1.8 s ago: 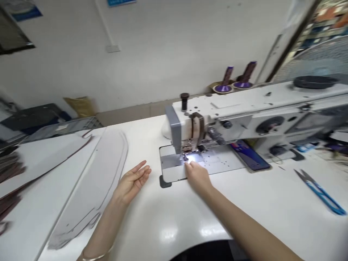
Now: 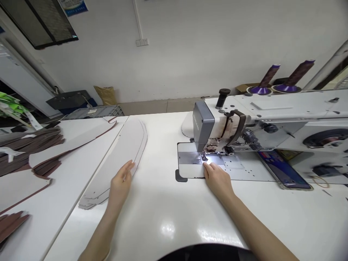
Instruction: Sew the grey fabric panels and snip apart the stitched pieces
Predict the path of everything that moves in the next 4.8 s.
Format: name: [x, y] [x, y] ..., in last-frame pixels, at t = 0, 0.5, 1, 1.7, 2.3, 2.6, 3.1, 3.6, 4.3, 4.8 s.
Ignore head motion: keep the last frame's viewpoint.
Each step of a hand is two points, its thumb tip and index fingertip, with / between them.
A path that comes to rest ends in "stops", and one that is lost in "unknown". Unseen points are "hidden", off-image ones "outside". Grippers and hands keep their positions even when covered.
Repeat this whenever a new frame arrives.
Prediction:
grey curved fabric panel: [119, 156] [123, 151] [151, 162] [160, 171] [181, 162] [182, 162] [162, 165] [162, 164] [159, 162] [158, 161]
left hand: [135, 172]/[132, 162] [111, 173]/[115, 170] [189, 168]/[192, 174] [198, 166]/[203, 165] [200, 167]/[206, 163] [204, 170]/[209, 162] [203, 168]/[206, 163] [204, 166]/[207, 161] [205, 165]/[207, 161] [202, 166]/[204, 161]
right hand: [206, 168]/[203, 166] [206, 169]/[204, 166] [191, 168]/[194, 180] [211, 173]/[208, 171] [211, 174]/[208, 168] [210, 175]/[208, 167] [211, 175]/[206, 169] [212, 173]/[206, 168] [209, 172]/[205, 167] [207, 167]/[204, 166]

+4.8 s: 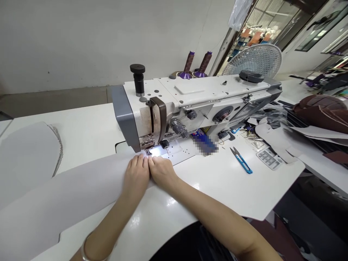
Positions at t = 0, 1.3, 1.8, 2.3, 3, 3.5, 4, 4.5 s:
grey curved fabric panel: [68, 197] [90, 147] [89, 140] [89, 136] [91, 134] [92, 137] [91, 149] [91, 149]
left hand: [145, 166]/[148, 158] [142, 163]/[146, 159] [145, 164]/[148, 159] [140, 162]/[146, 155] [139, 162]/[147, 156] [144, 161]/[144, 155] stops
right hand: [151, 164]/[150, 164] [154, 164]/[152, 164] [153, 166]/[150, 163] [154, 165]/[151, 164] [154, 164]/[151, 165] [152, 162]/[151, 163] [151, 157]/[149, 159] [155, 163]/[152, 164]

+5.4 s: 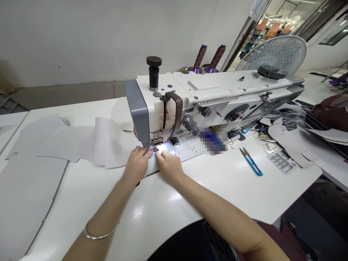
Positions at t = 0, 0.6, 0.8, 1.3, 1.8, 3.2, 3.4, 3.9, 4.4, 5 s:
grey curved fabric panel: [99, 141] [99, 142] [98, 142] [90, 137] [148, 202] [153, 208] [153, 207] [151, 204] [151, 199] [152, 189]

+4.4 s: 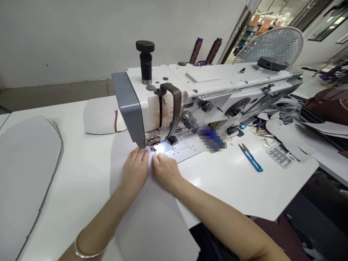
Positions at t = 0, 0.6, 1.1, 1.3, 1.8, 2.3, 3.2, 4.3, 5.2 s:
grey curved fabric panel: [150, 203] [150, 192] [144, 170] [139, 162] [128, 152] [127, 152] [121, 144] [119, 137] [118, 128]
left hand: [144, 160]/[148, 152] [147, 162]/[149, 154] [149, 163]/[151, 155] [148, 162]/[151, 154] [148, 162]/[155, 155] [149, 162]/[156, 156] [148, 159]/[154, 153] [149, 161]/[152, 156] [141, 158]/[149, 150]

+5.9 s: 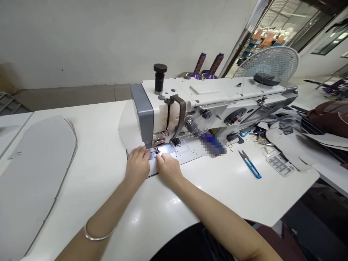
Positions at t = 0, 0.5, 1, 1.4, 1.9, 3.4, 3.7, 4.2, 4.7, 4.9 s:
grey curved fabric panel: [129, 127] [131, 122] [131, 119] stops
grey curved fabric panel: [35, 178] [35, 178] [35, 178] outside outside [75, 190] [72, 193] [74, 192] [72, 192] [72, 189]
left hand: [144, 156]/[150, 149] [143, 132]/[143, 132] [138, 135]/[140, 135] outside/[13, 248] outside [153, 163]/[161, 157] [154, 164]/[159, 157] [152, 164]/[157, 159] [153, 163]/[158, 155] [153, 161]/[158, 154]
right hand: [161, 161]/[159, 162] [157, 165]/[157, 169] [158, 166]/[157, 169] [154, 167]/[153, 168] [150, 173]/[149, 170] [162, 163]/[161, 166] [163, 165]/[161, 166] [163, 166]/[160, 166] [162, 164]/[159, 164] [162, 163]/[159, 163]

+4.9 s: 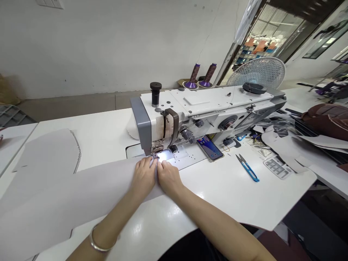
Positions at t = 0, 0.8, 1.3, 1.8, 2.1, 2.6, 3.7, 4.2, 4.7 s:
grey curved fabric panel: [76, 197] [85, 192] [79, 194] [79, 188] [84, 170] [98, 153] [99, 149] [96, 150] [101, 151]
left hand: [152, 168]/[157, 161] [154, 167]/[157, 161] [151, 170]/[154, 162] [151, 168]/[153, 160] [148, 166]/[152, 160] [148, 166]/[153, 161] [145, 165]/[153, 159] [146, 165]/[153, 159] [149, 164]/[150, 164]

